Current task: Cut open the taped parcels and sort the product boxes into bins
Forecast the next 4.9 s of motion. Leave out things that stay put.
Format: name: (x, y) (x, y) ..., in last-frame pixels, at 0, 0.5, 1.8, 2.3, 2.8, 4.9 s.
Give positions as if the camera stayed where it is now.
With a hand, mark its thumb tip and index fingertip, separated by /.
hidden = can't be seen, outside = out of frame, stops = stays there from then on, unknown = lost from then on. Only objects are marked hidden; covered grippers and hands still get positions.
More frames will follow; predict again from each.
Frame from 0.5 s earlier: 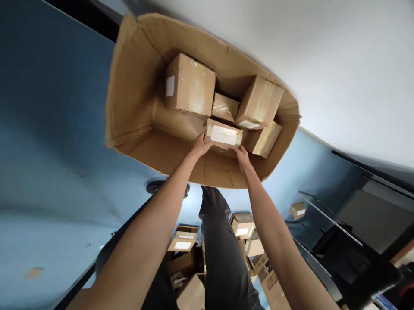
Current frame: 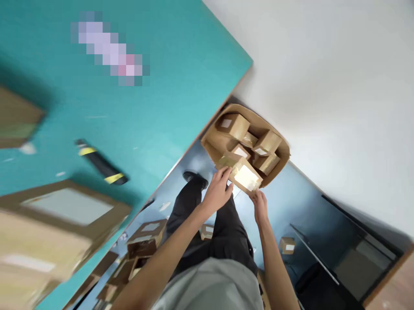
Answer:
long taped cardboard parcel: (16, 119) (16, 119) (16, 119) outside (2, 84) (104, 200)
small parcel with large white label: (241, 173) (42, 245) hidden outside stops
taped parcel with thin white strip: (61, 226) (61, 226) (7, 250) outside outside outside
parcel with yellow tape seam: (23, 286) (23, 286) outside outside outside outside
left hand: (230, 183)/(232, 168) (9, 245)/outside (10, 294)/outside outside outside unknown
right hand: (255, 189)/(251, 189) (118, 241)/(149, 195) unknown

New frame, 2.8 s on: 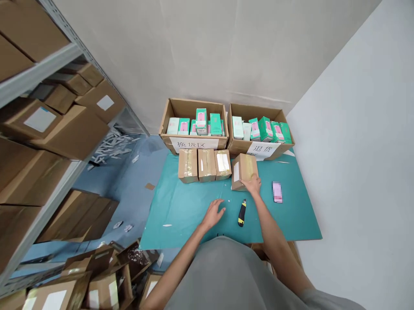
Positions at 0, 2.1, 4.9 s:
long taped cardboard parcel: (245, 171) (207, 214) (206, 209)
right hand: (239, 181)/(254, 175) (227, 224)/(225, 223) (221, 231)/(220, 226)

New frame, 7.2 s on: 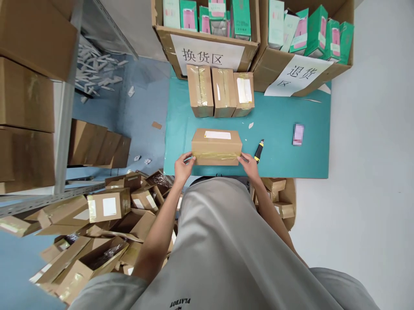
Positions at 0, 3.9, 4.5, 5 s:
long taped cardboard parcel: (217, 147) (231, 148) (218, 146) (217, 148)
left hand: (194, 157)/(193, 153) (245, 161)/(244, 151) (197, 162)/(197, 157) (197, 163)/(196, 160)

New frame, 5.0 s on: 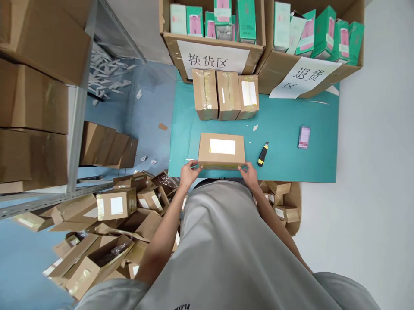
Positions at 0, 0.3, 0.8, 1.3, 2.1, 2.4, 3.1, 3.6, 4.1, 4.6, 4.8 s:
long taped cardboard parcel: (221, 151) (222, 151) (223, 154) (223, 157) (220, 157) (219, 157) (219, 157) (219, 157) (227, 156) (236, 158) (236, 157)
small parcel with large white label: (248, 96) (248, 96) (248, 96) (248, 96) (248, 96) (248, 96) (261, 98) (272, 100) stops
taped parcel with thin white strip: (228, 95) (228, 95) (228, 95) (228, 95) (228, 95) (228, 95) (242, 100) (253, 97) stops
parcel with yellow tape seam: (206, 94) (206, 94) (206, 94) (206, 94) (206, 94) (206, 94) (221, 97) (233, 95) stops
black and yellow utility knife: (263, 154) (263, 154) (263, 154) (263, 154) (263, 154) (263, 154) (263, 154) (263, 154) (268, 150) (241, 160) (232, 160)
left hand: (201, 166)/(200, 162) (205, 158)/(198, 147) (210, 164)/(200, 148) (210, 144)/(205, 144) (201, 157)/(199, 156) (196, 131)/(188, 127) (218, 109)/(210, 106) (213, 115)/(202, 109) (215, 154)/(205, 143) (223, 167)/(221, 150) (223, 166)/(220, 151)
right hand: (238, 166)/(241, 165) (240, 157)/(243, 155) (235, 166)/(243, 150) (235, 145)/(238, 152) (242, 156)/(239, 153) (246, 129)/(250, 129) unknown

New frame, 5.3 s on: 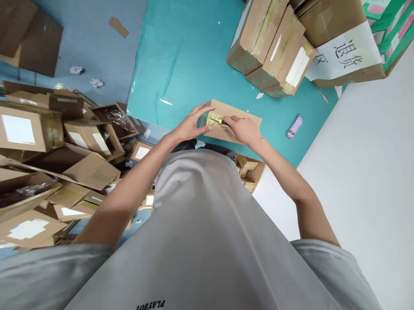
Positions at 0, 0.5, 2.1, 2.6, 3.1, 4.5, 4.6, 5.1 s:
long taped cardboard parcel: (232, 123) (234, 124) (208, 120) (237, 127) (240, 126) (242, 129) stops
black and yellow utility knife: (224, 123) (235, 125) (248, 125) (267, 123) (263, 136) (226, 145) (255, 145) (264, 150)
left hand: (214, 130)/(214, 108) (214, 128)/(213, 107) (181, 106)/(177, 93) (218, 118)/(222, 103) (229, 113)/(228, 107) (232, 113)/(227, 109) (232, 112)/(227, 108) (249, 141)/(258, 136)
right hand: (222, 125)/(224, 122) (236, 126)/(233, 125) (240, 122)/(239, 120) (261, 119)/(261, 115) (256, 137)/(259, 125) (221, 154)/(225, 136) (248, 146)/(252, 133) (256, 147)/(261, 138)

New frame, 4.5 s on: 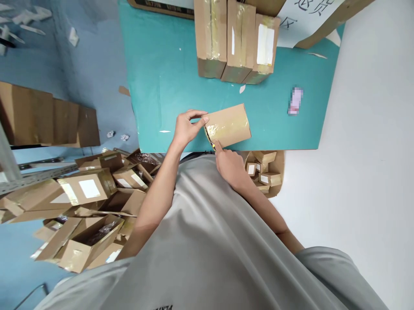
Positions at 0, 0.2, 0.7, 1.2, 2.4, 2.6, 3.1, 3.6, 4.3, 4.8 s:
long taped cardboard parcel: (227, 127) (227, 126) (227, 128) (226, 125) (206, 131) (198, 135) (218, 127) (219, 127) (219, 126) (228, 131)
black and yellow utility knife: (215, 148) (240, 137) (254, 138) (250, 133) (234, 133) (232, 133) (247, 125) (210, 131) (218, 128) (247, 134)
left hand: (211, 116)/(208, 115) (210, 116)/(207, 114) (239, 136)/(247, 127) (242, 138)/(250, 127) (202, 144)/(208, 131) (191, 149)/(187, 131) (200, 134)/(195, 121) (200, 134)/(197, 122) (197, 134)/(197, 120) (205, 135)/(207, 123)
right hand: (215, 157)/(215, 139) (237, 140)/(239, 126) (249, 138)/(253, 127) (250, 135)/(250, 122) unknown

